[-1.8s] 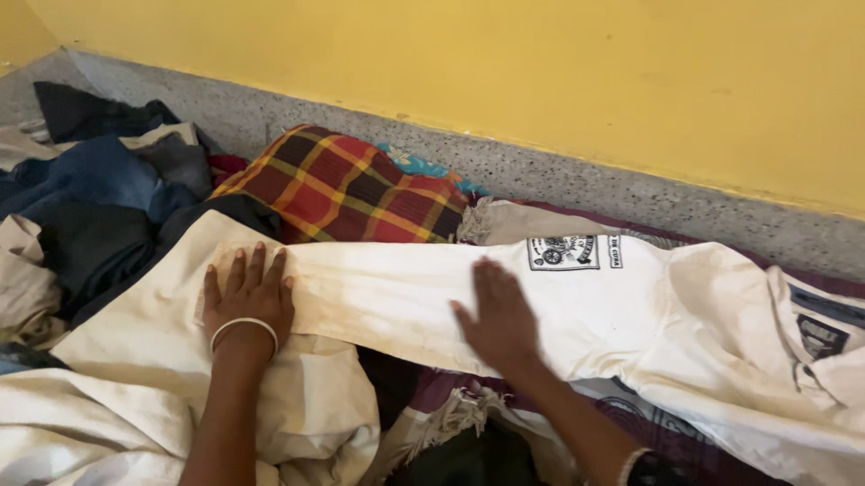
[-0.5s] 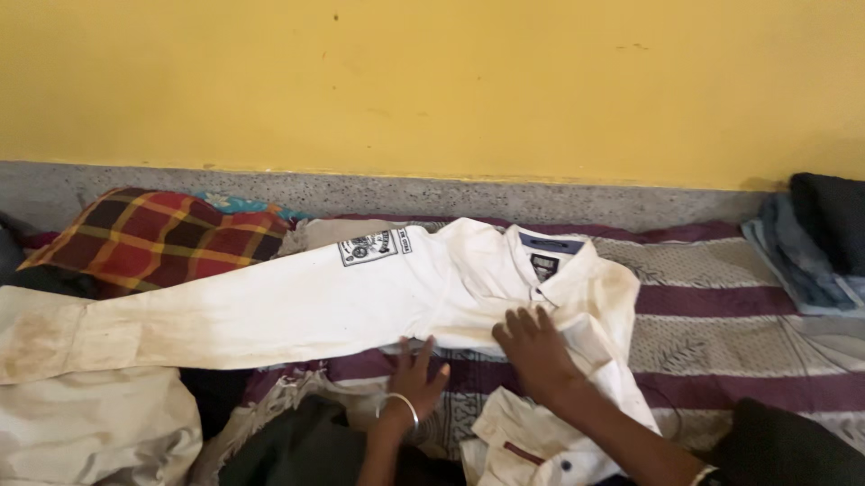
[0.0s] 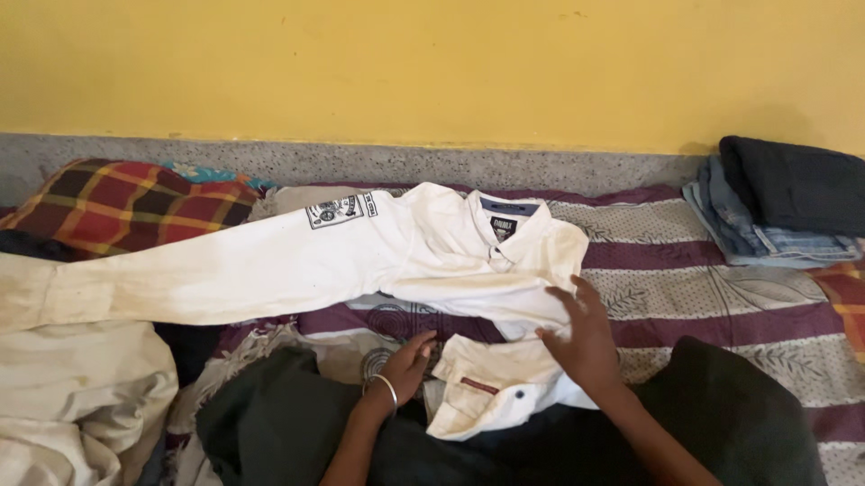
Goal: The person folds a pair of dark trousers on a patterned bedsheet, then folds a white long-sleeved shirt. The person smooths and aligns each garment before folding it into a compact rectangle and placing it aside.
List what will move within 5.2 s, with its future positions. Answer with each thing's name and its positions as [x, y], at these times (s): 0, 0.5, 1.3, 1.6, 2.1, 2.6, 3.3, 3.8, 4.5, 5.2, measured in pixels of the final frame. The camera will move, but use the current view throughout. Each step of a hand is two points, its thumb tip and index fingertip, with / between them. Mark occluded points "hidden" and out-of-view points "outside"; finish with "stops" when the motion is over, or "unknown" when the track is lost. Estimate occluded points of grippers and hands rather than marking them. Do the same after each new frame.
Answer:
white long-sleeved shirt: [453, 274] [461, 279] [471, 283] [478, 287] [476, 285] [475, 284] [476, 282] [467, 310] [450, 317] [460, 325]
left hand: [430, 353]/[434, 336] [469, 368]/[449, 329] [499, 394]/[496, 370] [611, 477]/[596, 453] [535, 445]/[517, 420] [520, 418]/[510, 412] [527, 420]/[517, 413] [403, 432]/[392, 413] [336, 474]/[334, 482] outside/[370, 437]
right hand: [541, 331]/[551, 290] [563, 327]/[556, 302] [578, 327]/[573, 314] [586, 331]/[577, 302] [585, 325]/[571, 317] [566, 327]/[564, 302] [576, 326]/[572, 298] [528, 342]/[517, 314] [456, 408]/[456, 417] [394, 349]/[381, 338]

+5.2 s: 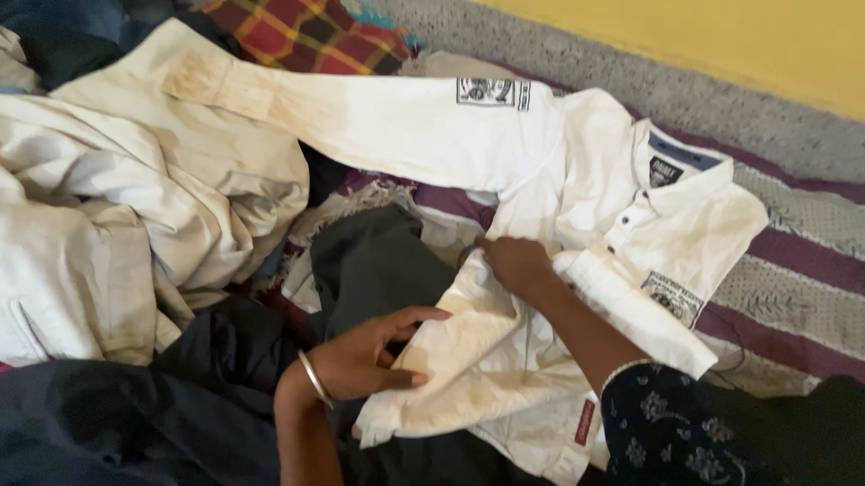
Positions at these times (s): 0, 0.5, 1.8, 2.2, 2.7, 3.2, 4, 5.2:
white long-sleeved shirt: [568, 259] [573, 247] [573, 244] [579, 224] [588, 201] [587, 221] [584, 213] [599, 214]
left hand: [428, 382]/[453, 317] [389, 337]/[402, 300] [520, 195]/[528, 180] [525, 105]/[518, 93] [482, 63]/[471, 59] [603, 172]/[605, 136] [616, 311]/[645, 293] [644, 279]/[636, 270]
right hand: [487, 255]/[478, 240] [475, 237]/[490, 190] [742, 251]/[748, 238] [761, 213]/[750, 220] [785, 159]/[785, 163] [731, 231]/[740, 228] [693, 300]/[692, 299] [673, 300]/[657, 313]

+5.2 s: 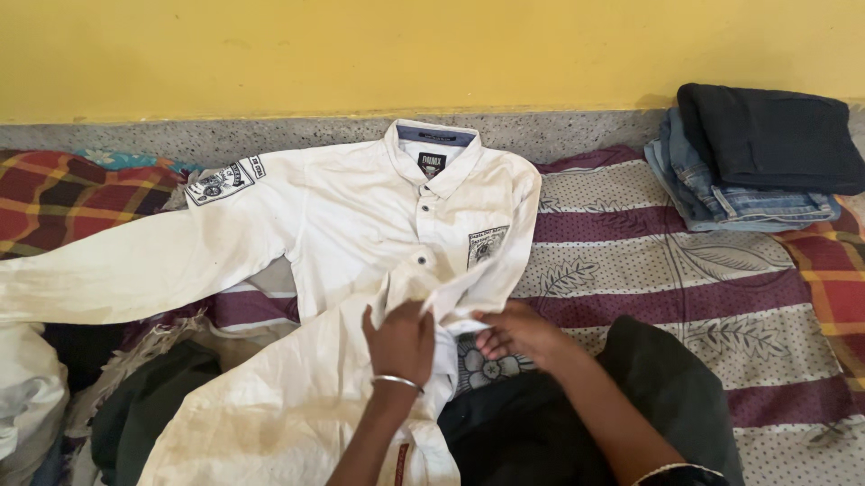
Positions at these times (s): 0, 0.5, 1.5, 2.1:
left hand: [430, 314]/[427, 306] [349, 274]/[346, 266] [492, 285]/[487, 289] [515, 314]/[511, 300]
right hand: [475, 315]/[475, 330] [633, 246]/[622, 250] [552, 258]/[536, 264] [680, 260]/[676, 255]

